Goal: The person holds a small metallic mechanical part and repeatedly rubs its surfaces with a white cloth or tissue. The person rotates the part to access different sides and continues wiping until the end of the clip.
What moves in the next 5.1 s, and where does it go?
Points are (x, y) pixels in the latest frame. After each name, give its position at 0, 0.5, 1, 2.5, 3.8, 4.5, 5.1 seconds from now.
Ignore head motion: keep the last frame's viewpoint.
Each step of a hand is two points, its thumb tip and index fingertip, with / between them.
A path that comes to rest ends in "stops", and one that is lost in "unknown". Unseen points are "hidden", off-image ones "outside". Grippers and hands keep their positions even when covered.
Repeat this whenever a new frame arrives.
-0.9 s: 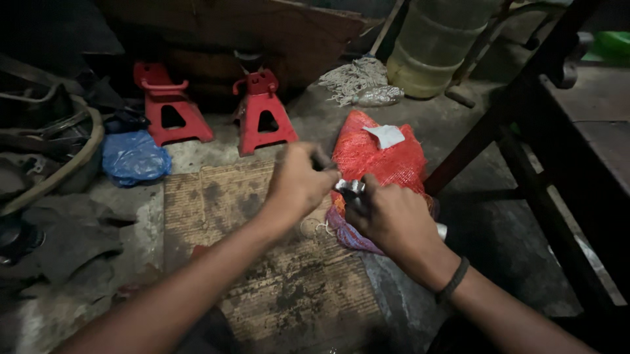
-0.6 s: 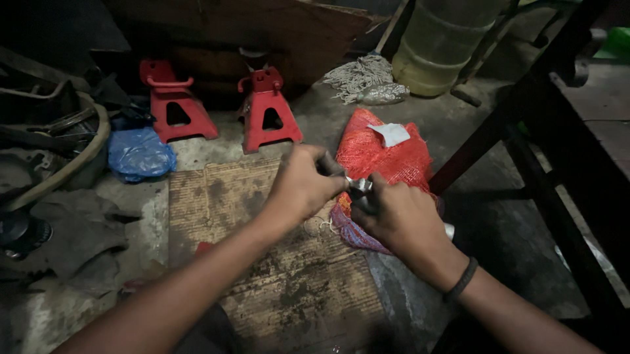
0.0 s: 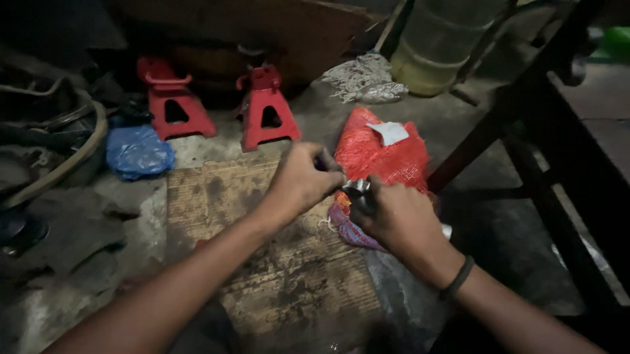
silver metal mechanical part: (359, 190) (347, 198) (355, 192) (262, 205) (336, 151) (330, 160) (314, 177)
dark gray sandpaper piece: (329, 163) (328, 164) (325, 170) (249, 219) (303, 146) (311, 136) (306, 145)
left hand: (340, 179)/(332, 177) (337, 173)/(328, 173) (341, 183)/(328, 182) outside (307, 134)/(303, 133) (316, 147)/(315, 132) (319, 154)/(309, 140)
right hand: (357, 210)/(374, 192) (344, 219)/(363, 200) (356, 212)/(369, 198) (249, 224)/(257, 222) (316, 165)/(318, 156) (318, 178)/(333, 156) (306, 198)/(314, 177)

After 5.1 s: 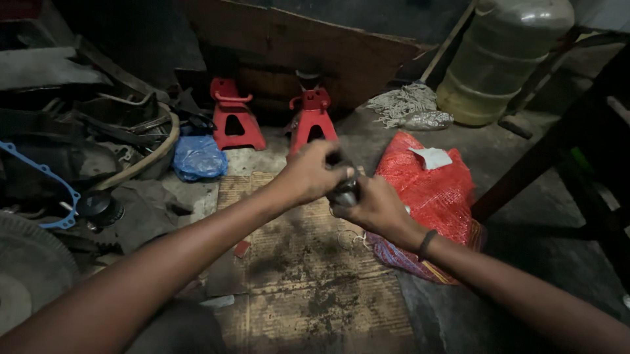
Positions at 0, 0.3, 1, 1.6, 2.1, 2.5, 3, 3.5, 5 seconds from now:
silver metal mechanical part: (345, 193) (341, 194) (333, 205) (328, 213) (337, 221) (338, 215) (343, 214) (346, 213) (337, 233)
dark gray sandpaper piece: (339, 162) (339, 164) (332, 175) (325, 180) (326, 201) (328, 191) (311, 198) (316, 215) (309, 223)
left hand: (350, 171)/(342, 158) (345, 171)/(341, 157) (339, 183)/(337, 171) (333, 181)/(329, 176) (335, 209)/(330, 198) (339, 191)/(335, 183) (331, 181)/(326, 182) (333, 202)/(327, 201) (326, 208)/(322, 209)
right hand: (335, 212)/(344, 193) (329, 210)/(335, 193) (319, 223)/(319, 206) (323, 236)/(330, 219) (339, 240)/(356, 225) (341, 236)/(356, 224) (352, 226)/(368, 218) (355, 226)/(368, 218) (352, 242)/(362, 235)

